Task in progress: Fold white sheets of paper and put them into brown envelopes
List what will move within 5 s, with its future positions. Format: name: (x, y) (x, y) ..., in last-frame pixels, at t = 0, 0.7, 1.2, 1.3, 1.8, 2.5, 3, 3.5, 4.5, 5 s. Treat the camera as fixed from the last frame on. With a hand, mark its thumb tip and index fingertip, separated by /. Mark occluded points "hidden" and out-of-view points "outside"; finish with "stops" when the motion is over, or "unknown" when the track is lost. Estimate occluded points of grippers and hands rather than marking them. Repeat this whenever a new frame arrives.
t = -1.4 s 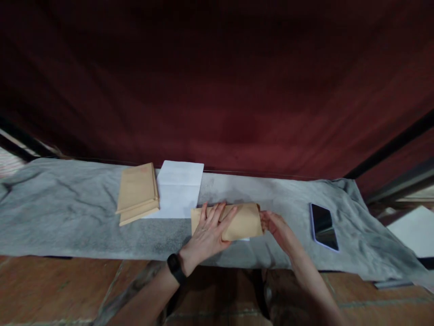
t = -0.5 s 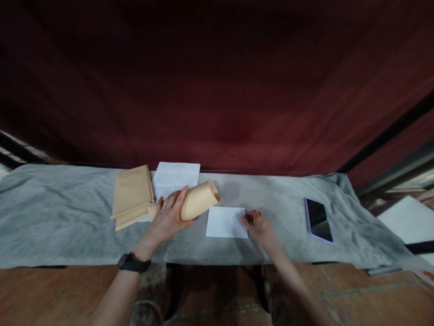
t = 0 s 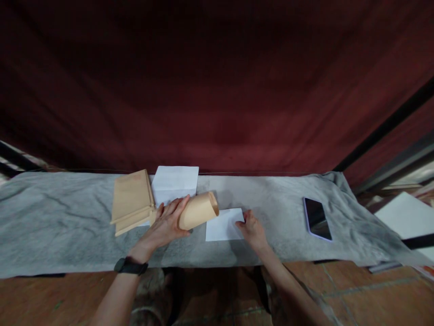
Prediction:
brown envelope: (187, 215) (190, 214) (199, 214) (200, 214) (215, 216) (233, 197) (226, 200) (228, 208) stops
folded white paper: (225, 225) (239, 207) (237, 211) (236, 212) (247, 215) hidden hidden hidden hidden hidden
left hand: (185, 230)/(188, 197) (191, 230)/(194, 197) (198, 229)/(205, 199) (199, 229)/(206, 199) (214, 229)/(222, 202) (218, 210)/(210, 199) (229, 218)/(225, 214) (218, 220)/(216, 205) (220, 233)/(226, 227) (228, 227)/(232, 218)
right hand: (239, 223)/(241, 219) (252, 205)/(252, 210) (248, 208)/(246, 216) (247, 209)/(245, 216) (241, 215)/(240, 219) (254, 212)/(253, 209) (245, 217)/(244, 214) (239, 231)/(239, 233) (246, 225)/(242, 223) (242, 228)/(236, 227)

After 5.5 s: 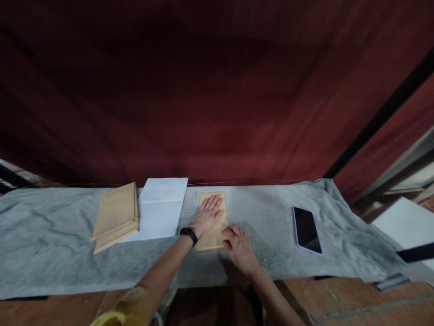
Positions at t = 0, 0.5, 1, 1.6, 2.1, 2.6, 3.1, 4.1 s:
left hand: (221, 213)/(222, 201) (225, 219)/(228, 207) (226, 236)/(231, 222) (220, 254)/(229, 249) (214, 260)/(223, 255) (212, 260)/(224, 254) (214, 261)/(225, 254) (209, 240)/(216, 230)
right hand: (227, 244)/(221, 238) (227, 244)/(221, 240) (232, 237)/(226, 239) (220, 237)/(215, 231) (218, 225)/(215, 211) (220, 219)/(218, 207) (218, 241)/(215, 226) (220, 228)/(219, 214)

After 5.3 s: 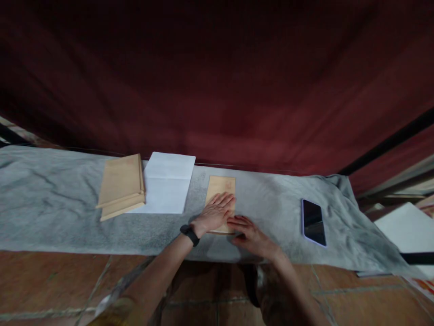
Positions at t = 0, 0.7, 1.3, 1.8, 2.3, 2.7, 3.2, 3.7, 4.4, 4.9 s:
brown envelope: (220, 203) (220, 203) (220, 203) (220, 202) (242, 191) (232, 195) (225, 205) stops
left hand: (231, 211)/(235, 200) (218, 225)/(223, 211) (213, 223)/(211, 206) (214, 218)/(210, 201) (221, 208)/(226, 205) (228, 221)/(228, 210) (216, 222)/(214, 213) (228, 220)/(234, 208) (240, 204)/(241, 192) (235, 226)/(243, 212)
right hand: (233, 237)/(226, 226) (227, 230)/(222, 221) (221, 237)/(231, 216) (215, 238)/(221, 218) (241, 214)/(238, 199) (235, 217)/(238, 201) (220, 237)/(218, 217) (212, 258)/(210, 236) (220, 247)/(214, 248) (231, 230)/(228, 238)

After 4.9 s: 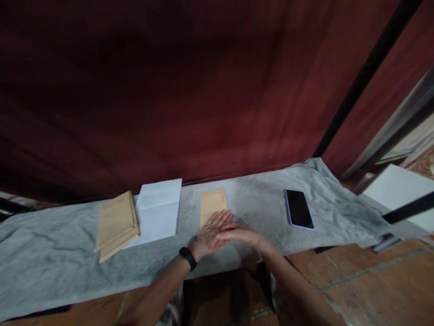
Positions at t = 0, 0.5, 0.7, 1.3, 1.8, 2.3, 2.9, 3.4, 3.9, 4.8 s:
left hand: (227, 235)/(232, 218) (238, 264)/(236, 238) (239, 271)/(235, 240) (238, 287)/(236, 247) (239, 287)/(236, 247) (238, 287)/(236, 247) (236, 273)/(236, 247) (219, 228)/(219, 215) (224, 213)/(226, 202) (234, 239)/(235, 221)
right hand: (215, 239)/(214, 247) (222, 216)/(217, 214) (222, 218)/(220, 208) (222, 220)/(222, 207) (225, 224)/(223, 211) (225, 225)/(222, 211) (223, 221)/(222, 207) (223, 226)/(223, 212) (221, 244)/(213, 244) (232, 214)/(229, 214)

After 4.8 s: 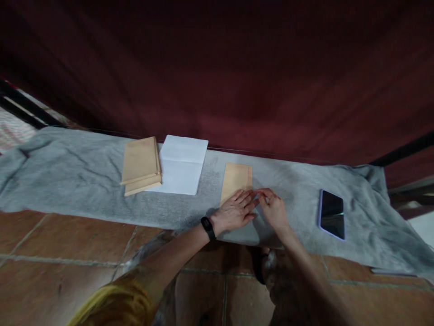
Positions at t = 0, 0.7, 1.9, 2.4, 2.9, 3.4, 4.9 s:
left hand: (255, 218)/(259, 202) (257, 246)/(261, 222) (247, 254)/(250, 221) (246, 256)/(245, 221) (246, 257)/(245, 222) (241, 227)/(243, 209) (245, 234)/(247, 210)
right hand: (260, 194)/(254, 193) (246, 200)/(243, 189) (246, 196)/(249, 182) (248, 200)/(250, 187) (252, 202)/(253, 201) (250, 198)/(251, 200) (252, 204)/(249, 200)

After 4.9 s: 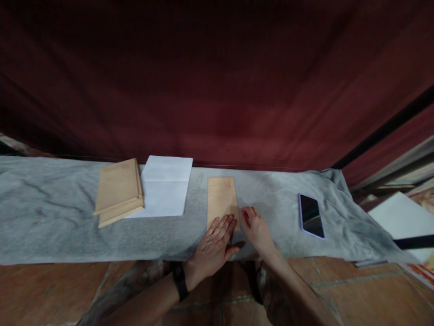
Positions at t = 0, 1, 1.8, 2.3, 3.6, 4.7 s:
left hand: (237, 250)/(236, 223) (215, 218)/(213, 202) (236, 202)/(230, 188) (219, 201)/(213, 189) (242, 252)/(239, 225) (232, 240)/(232, 217)
right hand: (241, 217)/(237, 213) (226, 233)/(235, 212) (225, 232)/(234, 213) (230, 230)/(233, 213) (225, 213)/(221, 204) (231, 212)/(232, 199)

